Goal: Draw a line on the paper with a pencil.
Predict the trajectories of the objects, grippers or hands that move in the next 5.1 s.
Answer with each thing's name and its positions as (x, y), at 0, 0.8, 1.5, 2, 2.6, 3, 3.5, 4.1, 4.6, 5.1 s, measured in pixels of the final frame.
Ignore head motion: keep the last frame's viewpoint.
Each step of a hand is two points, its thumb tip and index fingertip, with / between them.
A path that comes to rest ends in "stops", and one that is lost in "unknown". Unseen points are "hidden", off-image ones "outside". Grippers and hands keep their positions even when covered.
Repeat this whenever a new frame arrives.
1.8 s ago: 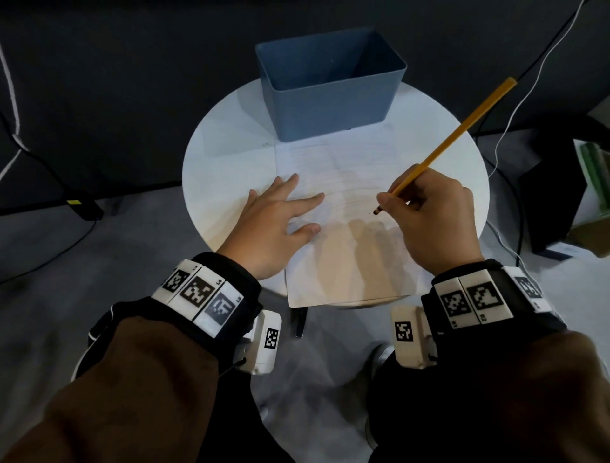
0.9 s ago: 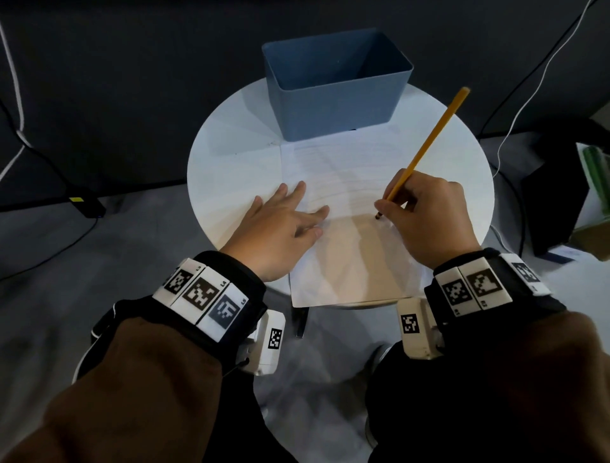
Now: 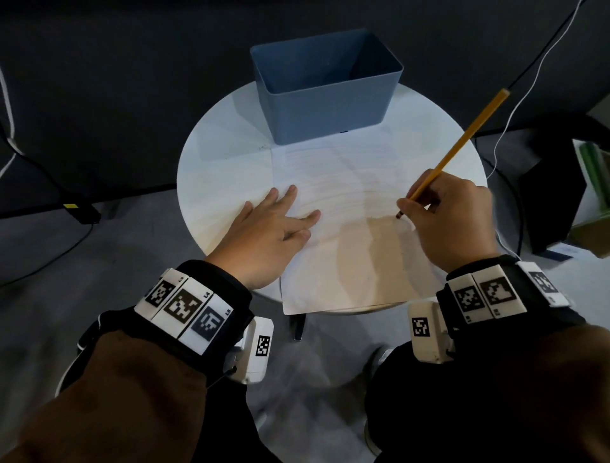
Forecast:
yellow pencil: (452, 154) (456, 152) (464, 148) (372, 161) (415, 143) (470, 126) (403, 148) (338, 171) (325, 175) (335, 170)
left hand: (306, 226)/(324, 208) (307, 226)/(324, 208) (290, 206)/(305, 180) (286, 221)/(281, 186) (287, 227)/(283, 186) stops
right hand: (402, 196)/(407, 200) (404, 197)/(410, 200) (392, 190)/(398, 191) (321, 215)/(328, 220) (354, 193)/(354, 194) (401, 184)/(395, 182) (344, 204)/(349, 207) (304, 217)/(310, 223) (292, 221)/(296, 228) (302, 217)/(308, 223)

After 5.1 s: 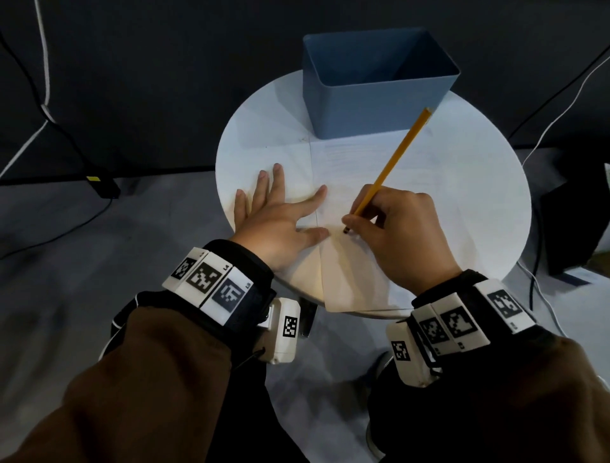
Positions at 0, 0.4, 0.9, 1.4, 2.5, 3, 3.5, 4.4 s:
yellow pencil: (387, 171) (384, 178) (486, 163) (469, 187) (446, 187) (471, 179) (443, 184) (436, 170)
left hand: (330, 227)/(327, 184) (329, 227)/(326, 184) (328, 229)/(327, 183) (320, 244)/(321, 191) (326, 230)/(321, 184) (331, 238)/(322, 189) stops
right hand: (345, 215)/(352, 222) (341, 221)/(346, 227) (410, 201)/(412, 208) (409, 216)/(409, 226) (400, 218)/(396, 228) (411, 207)/(406, 219) (385, 215)/(384, 222) (393, 215)/(400, 220)

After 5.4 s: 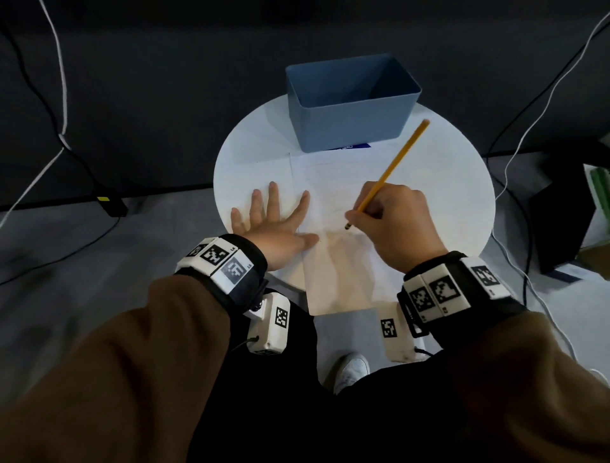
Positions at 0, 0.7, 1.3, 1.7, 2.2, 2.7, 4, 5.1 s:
yellow pencil: (387, 174) (416, 179) (395, 181) (373, 182) (387, 182) (385, 178) (395, 174) (447, 148)
right hand: (350, 212)/(359, 222) (382, 211)/(390, 221) (362, 215)/(371, 225) (344, 218)/(351, 225) (353, 216)/(360, 224) (353, 212)/(361, 222) (360, 209)/(368, 219) (399, 190)/(406, 198)

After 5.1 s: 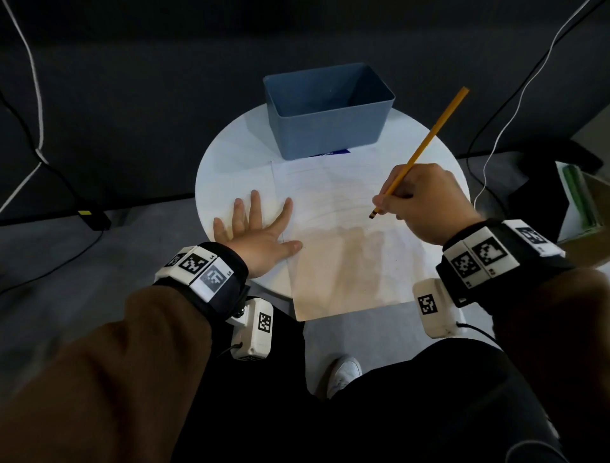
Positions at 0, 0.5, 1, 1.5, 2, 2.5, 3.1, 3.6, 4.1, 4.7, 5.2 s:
yellow pencil: (418, 153) (404, 169) (408, 171) (418, 166) (426, 167) (428, 168) (403, 175) (409, 176) (419, 177) (429, 170) (427, 171)
right hand: (376, 194)/(383, 202) (374, 206)/(382, 214) (373, 208)/(381, 217) (383, 202)/(390, 210) (390, 199)/(396, 209) (393, 201)/(399, 210) (371, 209)/(378, 219) (377, 209)/(385, 218) (384, 209)/(390, 219) (393, 201)/(399, 210) (388, 202)/(393, 212)

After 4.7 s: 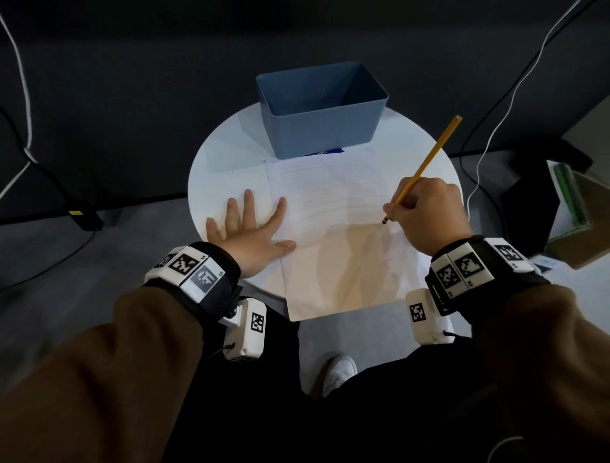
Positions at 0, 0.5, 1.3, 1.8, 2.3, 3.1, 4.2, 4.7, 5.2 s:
yellow pencil: (422, 169) (420, 171) (422, 174) (424, 176) (422, 178) (336, 189) (309, 194) (322, 183) (322, 183)
left hand: (297, 242)/(285, 202) (296, 243)/(285, 202) (296, 243)/(284, 202) (296, 244)/(285, 203) (296, 243)/(284, 203) (284, 231)/(285, 202) (293, 243)/(284, 205) stops
right hand: (388, 201)/(393, 209) (382, 202)/(387, 211) (391, 202)/(397, 211) (389, 206)/(394, 215) (387, 207)/(393, 216) (310, 223)/(317, 231) (290, 231)/(298, 235) (302, 218)/(308, 224) (299, 220)/(305, 225)

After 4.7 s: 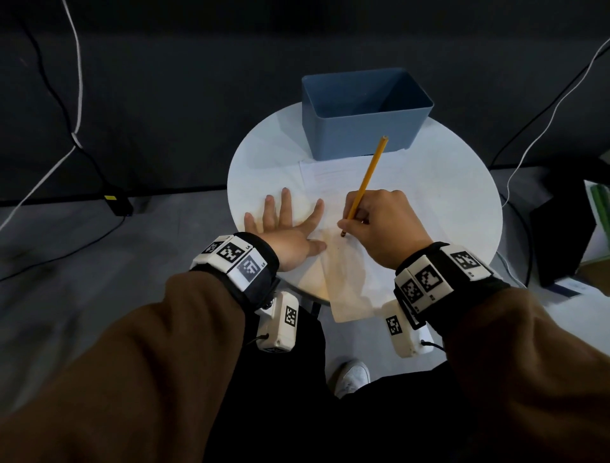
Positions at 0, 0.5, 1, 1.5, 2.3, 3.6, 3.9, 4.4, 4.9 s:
yellow pencil: (364, 186) (364, 186) (370, 198) (383, 192) (359, 190) (375, 195) (384, 187) (380, 188) (392, 184)
right hand: (340, 220)/(347, 226) (337, 221)/(344, 227) (342, 232)/(349, 240) (352, 226)/(360, 234) (335, 225)/(342, 230) (346, 229)/(354, 237) (353, 221)/(361, 228) (350, 224)/(357, 231) (359, 220)/(365, 227)

